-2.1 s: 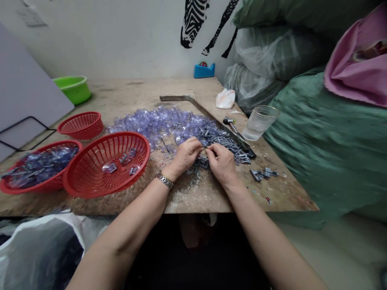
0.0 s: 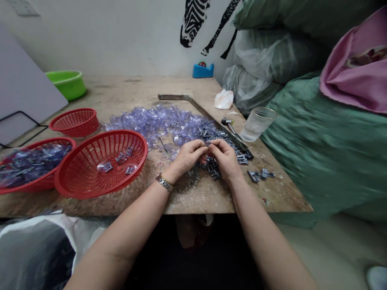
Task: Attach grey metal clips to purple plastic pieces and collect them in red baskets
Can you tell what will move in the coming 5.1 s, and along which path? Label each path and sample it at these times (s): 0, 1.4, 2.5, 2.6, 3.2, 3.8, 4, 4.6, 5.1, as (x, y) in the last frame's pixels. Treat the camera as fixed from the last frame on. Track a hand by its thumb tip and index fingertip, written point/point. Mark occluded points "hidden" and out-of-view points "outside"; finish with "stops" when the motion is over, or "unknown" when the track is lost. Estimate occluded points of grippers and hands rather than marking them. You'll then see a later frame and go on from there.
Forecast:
purple plastic piece with grey clip: (208, 145) (205, 143) (76, 208) (76, 208) (84, 204) (86, 211) (76, 185) (121, 159) (121, 159)
left hand: (207, 148)/(204, 154) (190, 131)/(190, 135) (182, 125)/(186, 135) (184, 126)/(187, 137) (202, 139)/(197, 151) (201, 138)/(198, 150) (200, 137)/(197, 150) (184, 133)/(183, 136) (167, 130)/(169, 129)
right hand: (207, 146)/(209, 146) (209, 146)/(212, 137) (166, 193)/(154, 193) (158, 204)/(144, 205) (85, 222)/(75, 218) (68, 239)/(74, 239) (39, 224)/(47, 226) (178, 130)/(174, 129) (175, 146)/(174, 146)

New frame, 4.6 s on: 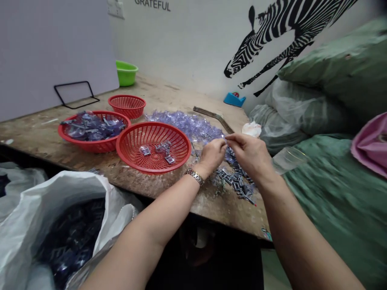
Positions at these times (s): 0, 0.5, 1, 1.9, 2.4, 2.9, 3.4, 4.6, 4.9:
translucent purple plastic piece: hidden hidden (210, 138) (232, 161) (222, 148) (224, 153) (227, 157) (238, 163) (240, 166)
grey metal clip: hidden hidden hidden hidden (224, 173) (237, 167) (241, 170) (242, 164) (242, 167)
left hand: (226, 146)/(226, 148) (209, 138)/(212, 138) (209, 139)/(212, 139) (236, 161)/(230, 161) (226, 148)/(222, 150) (226, 151)/(224, 152) (229, 156)/(228, 157) (240, 162)/(234, 162) (243, 164)/(236, 163)
right hand: (229, 141)/(222, 140) (209, 154)/(205, 154) (216, 152)/(214, 153) (230, 166)/(229, 170) (224, 173)/(223, 175) (235, 169)/(237, 167) (242, 170)/(245, 169) stops

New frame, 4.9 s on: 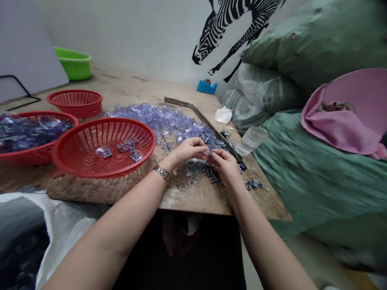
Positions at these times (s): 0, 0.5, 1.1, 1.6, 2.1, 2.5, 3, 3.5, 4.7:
left hand: (210, 149)/(204, 150) (210, 150)/(206, 151) (202, 145)/(200, 145) (207, 149)/(203, 150) (206, 146)/(201, 149) (206, 148)/(203, 150) (206, 150)/(205, 153) (207, 150)/(205, 153) (210, 151)/(207, 155)

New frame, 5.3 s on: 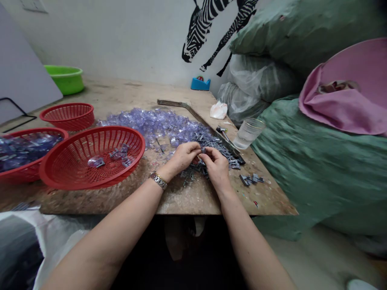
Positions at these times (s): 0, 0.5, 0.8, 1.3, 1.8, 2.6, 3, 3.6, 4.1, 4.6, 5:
translucent purple plastic piece: (202, 151) (203, 151) (204, 150) (205, 149) (205, 151) (153, 121) (102, 162) stops
grey metal clip: (203, 151) (204, 151) (205, 150) (206, 149) (206, 151) (155, 122) (103, 162) stops
translucent purple plastic piece: hidden hidden hidden hidden hidden hidden hidden (185, 140) (187, 142) (194, 144) (191, 145)
right hand: (201, 153)/(201, 149) (203, 154)/(204, 154) (205, 152)/(206, 153) (204, 152)/(208, 151) (205, 153)/(207, 153) (146, 128)/(144, 124) (173, 141)/(169, 142) (192, 167)/(187, 164) (198, 151)/(197, 154) (203, 145)/(200, 146) (197, 158)/(195, 159)

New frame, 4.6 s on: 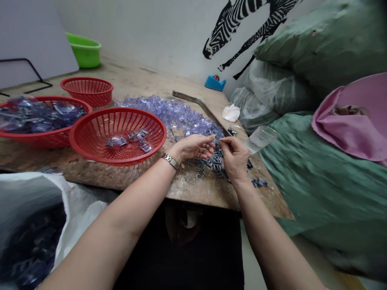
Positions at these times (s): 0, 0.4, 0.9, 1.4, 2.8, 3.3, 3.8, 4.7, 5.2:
translucent purple plastic piece: (213, 140) (209, 141) (206, 140) (205, 139) (213, 151) (215, 148) (218, 148) (215, 147) (215, 150)
grey metal clip: hidden hidden (205, 158) (207, 159) (216, 151) stops
left hand: (215, 136)/(214, 145) (211, 138)/(208, 137) (209, 137)/(204, 136) (205, 137)/(203, 137) (216, 154)/(213, 152) (219, 146)/(211, 146) (220, 147)/(214, 148) stops
right hand: (222, 142)/(218, 143) (210, 154)/(207, 154) (206, 159)/(205, 157) (210, 159)/(208, 157) (218, 150)/(216, 152) (226, 149)/(224, 150) (222, 151)/(220, 153) stops

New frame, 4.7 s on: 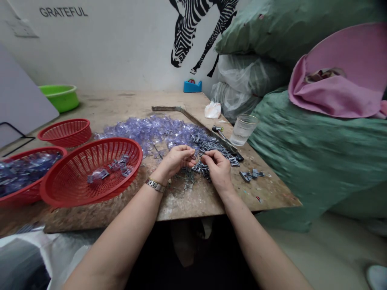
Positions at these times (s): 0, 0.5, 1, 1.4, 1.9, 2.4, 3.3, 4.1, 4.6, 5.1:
translucent purple plastic piece: (195, 153) (197, 156) (199, 157) (199, 154) (201, 154) (200, 154) (204, 154) (204, 154) (133, 150) (96, 184)
grey metal clip: (201, 155) (200, 157) (201, 157) (200, 154) (202, 154) (201, 154) (205, 154) (205, 154) (135, 150) (97, 184)
left hand: (197, 151)/(193, 153) (199, 152)/(194, 155) (203, 156)/(195, 159) (202, 155)/(194, 158) (204, 156)/(199, 157) (200, 156)/(198, 159) (203, 157)/(199, 161) (203, 156)/(200, 157) unknown
right hand: (203, 156)/(203, 157) (203, 156)/(203, 158) (204, 158)/(204, 162) (202, 157)/(202, 155) (200, 158)/(200, 153) (200, 159)/(199, 153) (203, 158)/(205, 158) (206, 155)/(206, 152) (129, 152)/(131, 152) (184, 153)/(180, 155)

